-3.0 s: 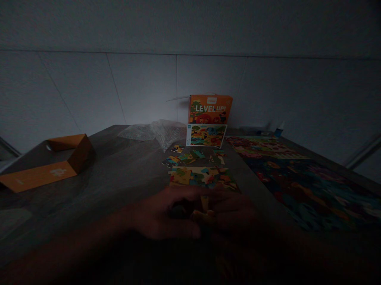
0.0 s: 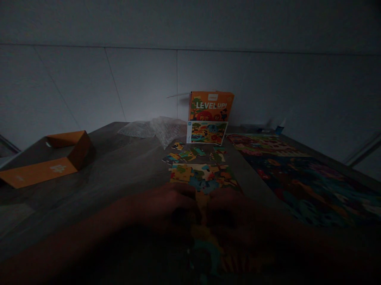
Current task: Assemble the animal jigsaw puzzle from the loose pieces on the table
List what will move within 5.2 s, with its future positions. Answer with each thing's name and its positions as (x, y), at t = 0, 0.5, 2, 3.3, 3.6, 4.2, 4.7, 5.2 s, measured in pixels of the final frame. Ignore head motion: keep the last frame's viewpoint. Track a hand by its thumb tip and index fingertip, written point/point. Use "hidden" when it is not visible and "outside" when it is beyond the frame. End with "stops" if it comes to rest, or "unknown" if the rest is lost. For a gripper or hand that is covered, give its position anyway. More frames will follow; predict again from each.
yellow and teal puzzle piece: (204, 249) (203, 251) (201, 248) (201, 250) (202, 251) (203, 248) (213, 243) (220, 210)
left hand: (189, 242)/(201, 224) (189, 242)/(197, 229) (185, 239)/(189, 225) (186, 239)/(193, 227) (189, 241)/(193, 226) (193, 239)/(198, 227) (196, 241)/(199, 223) (192, 192)/(189, 192)
right hand: (218, 231)/(214, 229) (222, 243)/(219, 231) (219, 230)/(215, 226) (220, 235)/(218, 230) (220, 234)/(214, 229) (212, 259)/(212, 234) (210, 239)/(203, 224) (220, 193)/(216, 193)

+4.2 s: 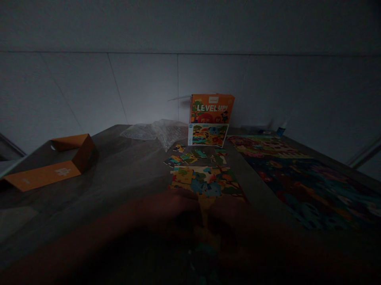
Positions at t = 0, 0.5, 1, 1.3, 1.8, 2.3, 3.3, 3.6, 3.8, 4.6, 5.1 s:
yellow and teal puzzle piece: (205, 252) (215, 246) (222, 213) (226, 195) (223, 194) hidden hidden hidden hidden hidden hidden
yellow and blue puzzle piece: (173, 162) (173, 162) (173, 162) (173, 162) (173, 162) (169, 161) (208, 179) (208, 181) (208, 181) (183, 171) (181, 174)
left hand: (196, 242)/(200, 230) (199, 244)/(201, 226) (194, 194)/(191, 195) (176, 170)/(175, 173) (161, 162)/(162, 162) (173, 164)/(165, 160) (208, 185)/(210, 175) (208, 182)/(206, 184) (207, 183)/(205, 185) (179, 169)/(181, 167) (178, 170)/(179, 168)
right hand: (215, 263)/(214, 237) (212, 242)/(205, 227) (222, 196)/(218, 196) (231, 182)/(224, 181) (233, 186)/(219, 178) (218, 178)/(215, 182) (217, 188)/(220, 196) (218, 189)/(222, 199) (217, 189)/(222, 199) (219, 190)/(224, 200) (219, 192)/(225, 202)

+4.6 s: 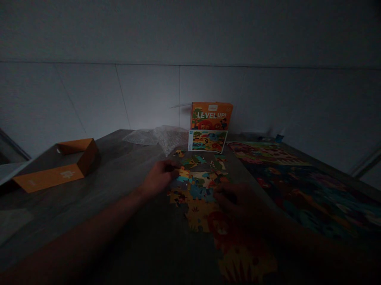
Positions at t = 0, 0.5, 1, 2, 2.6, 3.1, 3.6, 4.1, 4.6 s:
yellow puzzle piece with dark markings: (180, 154) (180, 154) (180, 154) (180, 153) (169, 152) (194, 176) (200, 191) (202, 194) (202, 197)
left hand: (179, 173)/(181, 172) (179, 175)/(179, 173) (187, 184)/(192, 185) (183, 155)/(178, 155) (176, 156)/(169, 152) (187, 181)/(188, 172) (198, 199)/(198, 190) (194, 191)/(204, 190) (195, 197)/(206, 195)
right hand: (217, 195)/(223, 206) (218, 197)/(223, 207) (218, 198)/(226, 208) (218, 192)/(213, 195) (221, 191)/(219, 195) (214, 207)/(208, 189) (211, 195)/(211, 203) (214, 199)/(206, 187) (214, 200)/(206, 190)

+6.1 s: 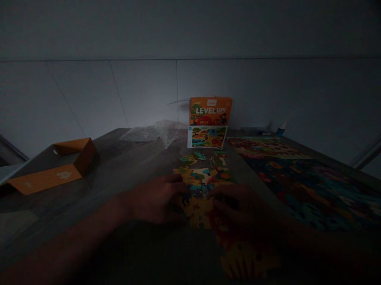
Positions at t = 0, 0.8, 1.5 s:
yellow puzzle piece with dark markings: (185, 202) (180, 209) (180, 209)
left hand: (182, 221)/(196, 197) (177, 236)/(189, 210) (175, 236)/(190, 209)

